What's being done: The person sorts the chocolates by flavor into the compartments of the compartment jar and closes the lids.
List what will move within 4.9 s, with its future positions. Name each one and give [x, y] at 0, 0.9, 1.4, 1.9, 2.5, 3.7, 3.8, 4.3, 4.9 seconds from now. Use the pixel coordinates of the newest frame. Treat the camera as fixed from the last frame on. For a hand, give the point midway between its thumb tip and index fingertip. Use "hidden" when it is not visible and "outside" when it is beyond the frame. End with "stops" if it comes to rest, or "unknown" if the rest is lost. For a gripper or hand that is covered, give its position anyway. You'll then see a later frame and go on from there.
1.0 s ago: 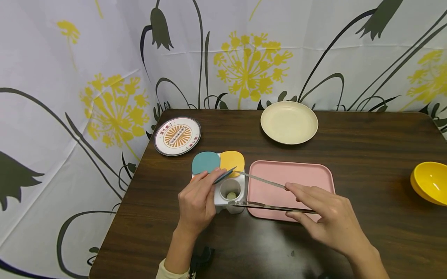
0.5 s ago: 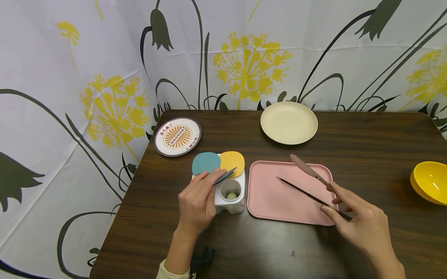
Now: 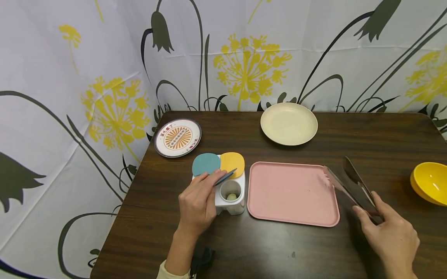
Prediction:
metal tongs: [365, 202] [381, 210] stops
blue jar lid: [225, 176] [225, 177] [225, 177] [226, 177] [226, 177] [228, 184] [229, 186] [230, 191] [231, 192]
left hand: [210, 177] [210, 178] [210, 178] [211, 178] [211, 178] [215, 184] [216, 186] [221, 191] [218, 186]
right hand: [353, 198] [371, 202] [369, 202] [369, 202] [360, 190] [229, 191] [228, 192] [227, 197] [226, 199]

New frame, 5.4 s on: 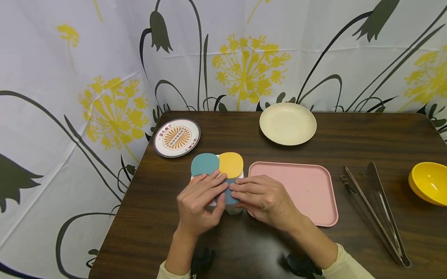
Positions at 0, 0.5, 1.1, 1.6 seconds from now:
right hand: [224, 198] [224, 198] [227, 197] [235, 200]

